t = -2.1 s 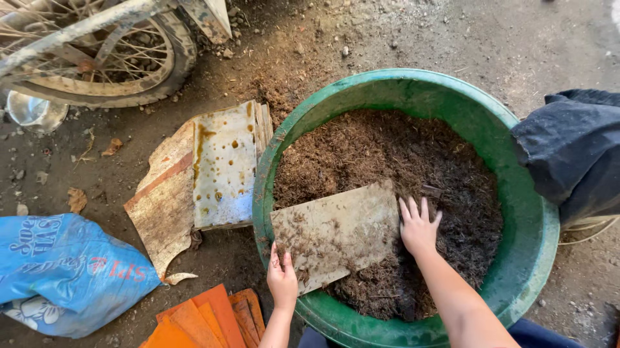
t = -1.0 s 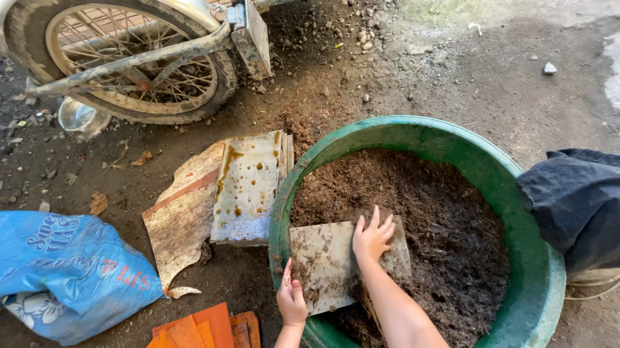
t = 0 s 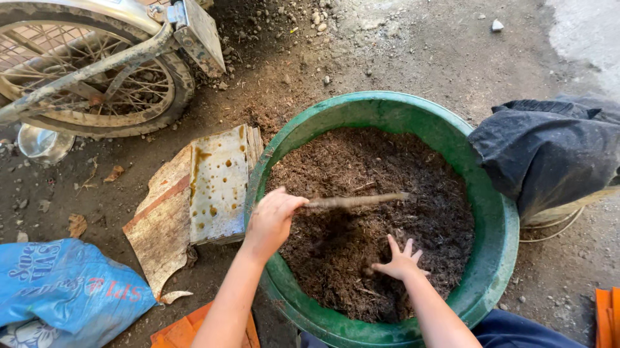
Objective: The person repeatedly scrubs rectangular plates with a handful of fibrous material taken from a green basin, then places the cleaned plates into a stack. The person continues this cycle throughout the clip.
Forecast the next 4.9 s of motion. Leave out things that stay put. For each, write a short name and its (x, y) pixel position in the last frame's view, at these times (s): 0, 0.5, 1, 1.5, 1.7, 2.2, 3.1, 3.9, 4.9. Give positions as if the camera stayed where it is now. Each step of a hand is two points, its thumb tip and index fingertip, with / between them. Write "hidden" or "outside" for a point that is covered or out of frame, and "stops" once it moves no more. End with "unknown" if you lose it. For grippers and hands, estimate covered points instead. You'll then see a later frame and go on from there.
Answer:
grey rectangular plate: (351, 202) (298, 234) (334, 245) (338, 257) (348, 259) (335, 261) (312, 244) (322, 237) (334, 220)
handful of brown fibrous material: (371, 263) (377, 268) (374, 228) (392, 208) (365, 221) (388, 224) hidden (358, 227) (302, 232)
left hand: (290, 207)/(299, 198) (242, 234)/(247, 225) (286, 253)/(283, 246) (298, 264)/(287, 262) (297, 266)/(287, 263) (286, 269)/(279, 266) (261, 257)/(257, 250) (265, 255)/(268, 244) (286, 242)/(286, 228)
right hand: (369, 268)/(389, 232) (364, 296)/(367, 262) (368, 238)/(375, 215) (379, 230)/(377, 219) (339, 231)/(334, 227) (383, 228)/(379, 215) (400, 227)/(409, 206) (350, 240)/(348, 223) (298, 250)/(291, 229)

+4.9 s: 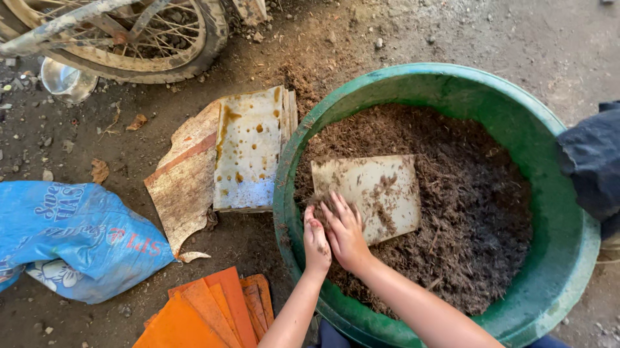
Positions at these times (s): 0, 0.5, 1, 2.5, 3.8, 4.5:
grey rectangular plate: (366, 200) (359, 208) (353, 209) (324, 226) (332, 240) (299, 233)
handful of brown fibrous material: (332, 209) (421, 167) (408, 198) hidden (336, 249) hidden
left hand: (312, 216)/(312, 200) (308, 221)/(305, 204) (294, 221)/(305, 203) (269, 237)/(265, 224) (276, 247)/(269, 238) (238, 249)/(237, 237)
right hand: (325, 227)/(321, 204) (440, 164)/(458, 143) (401, 207)/(408, 187) (441, 187)/(463, 178) (314, 264)/(314, 244) (389, 245)/(393, 219)

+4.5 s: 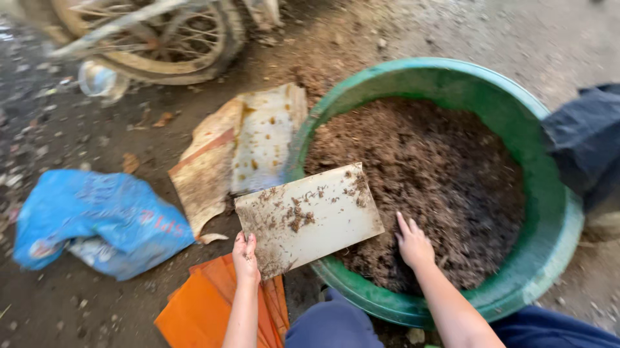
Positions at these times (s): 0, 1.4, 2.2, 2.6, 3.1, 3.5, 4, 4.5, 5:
grey rectangular plate: (309, 218) (291, 186) outside (231, 298) stops
grey rectangular plate: (263, 138) (263, 138) (263, 138) (263, 138) (263, 138) (259, 142) (258, 134) (231, 166) (277, 186)
left hand: (253, 231)/(253, 222) (270, 157)/(289, 141) outside (253, 241)/(239, 235) (233, 183)/(228, 183) (224, 178)/(222, 180) (221, 182)/(223, 180) (145, 215)/(143, 214) (206, 199)/(204, 195)
right hand: (395, 232)/(398, 207) (401, 242)/(404, 228) (405, 247)/(409, 234) (401, 245)/(405, 228) (397, 259)/(409, 246) (397, 261)/(409, 248) (396, 261)/(408, 247) (377, 198)/(378, 180) (370, 206)/(369, 175)

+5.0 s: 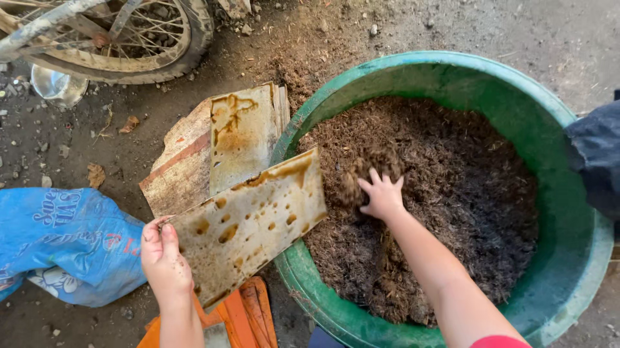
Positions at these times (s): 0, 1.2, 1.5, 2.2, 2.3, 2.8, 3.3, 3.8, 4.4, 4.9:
grey rectangular plate: (247, 222) (335, 227) (323, 229) (323, 218) (321, 216) (327, 216) (328, 221) (328, 219) (340, 209) (344, 208)
handful of brown fibrous material: (373, 174) (334, 218) (391, 184) (370, 164) (381, 168) (398, 182) (329, 179) (358, 251) (318, 223) (333, 227)
left hand: (169, 227)/(167, 222) (276, 242)/(267, 228) (278, 248)/(269, 231) (284, 250)/(271, 228) (288, 252)/(272, 229) (289, 253)/(267, 230) (291, 251)/(270, 227) (295, 253)/(269, 228) (296, 247)/(277, 225) (299, 241)/(282, 224)
right hand: (361, 213)/(359, 179) (328, 235)/(326, 211) (381, 191)/(395, 179) (362, 173)/(362, 162) (370, 169)/(373, 158) (387, 189)/(389, 169) (324, 185)/(334, 166) (361, 259)/(341, 253) (324, 230)/(308, 218) (331, 241)/(320, 222)

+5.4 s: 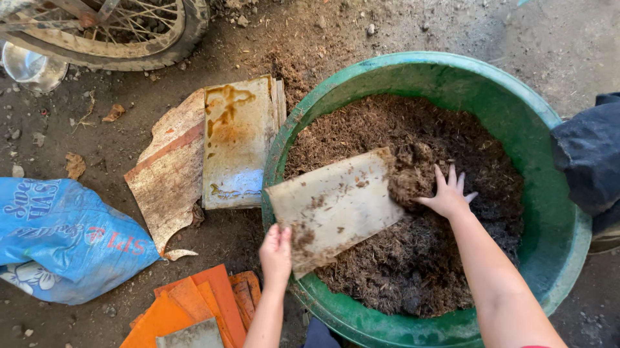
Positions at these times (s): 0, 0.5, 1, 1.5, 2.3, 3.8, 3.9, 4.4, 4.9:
grey rectangular plate: (335, 210) (328, 218) (329, 219) (327, 220) (329, 216) (303, 227) (294, 221) (311, 227) (309, 229)
handful of brown fibrous material: (413, 176) (431, 205) (333, 192) (351, 172) (296, 231) (420, 166) (429, 173) (422, 202) (353, 168)
left hand: (287, 232)/(282, 224) (283, 235)/(271, 219) (288, 236)/(274, 223) (284, 239)/(275, 225) (279, 239)/(275, 220) (237, 251)/(236, 236) (229, 249)/(227, 234) (260, 245)/(258, 233) (278, 245)/(270, 240)
right hand: (412, 199)/(436, 162) (421, 224)/(433, 197) (314, 209)/(311, 187) (343, 177)/(342, 162) (301, 246)/(288, 234) (392, 173)/(399, 154) (395, 189)/(407, 162) (403, 217)/(410, 194) (345, 173)/(345, 158)

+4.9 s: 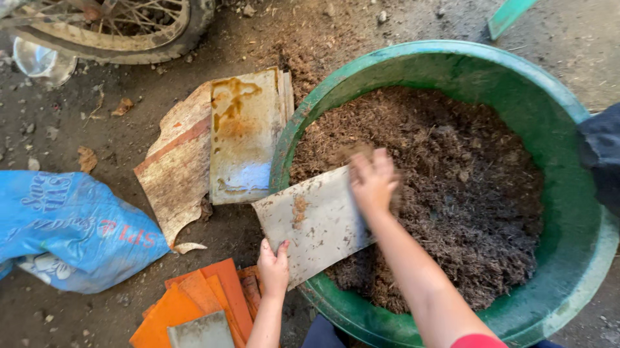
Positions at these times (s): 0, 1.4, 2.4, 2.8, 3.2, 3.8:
grey rectangular plate: (317, 224) (349, 163) (308, 212) (342, 218) (351, 221) (350, 217)
handful of brown fibrous material: (362, 162) (434, 236) (436, 232) (394, 217) (349, 212) (330, 240)
left hand: (286, 240)/(277, 235) (290, 179)/(286, 166) (252, 221)/(253, 211) (288, 226)/(287, 219) (283, 235)/(294, 222) (288, 235)/(287, 225)
right hand: (354, 168)/(354, 152) (397, 248)/(425, 216) (428, 249)/(429, 223) (390, 227)/(382, 202) (347, 238)/(345, 214) (324, 259)/(326, 236)

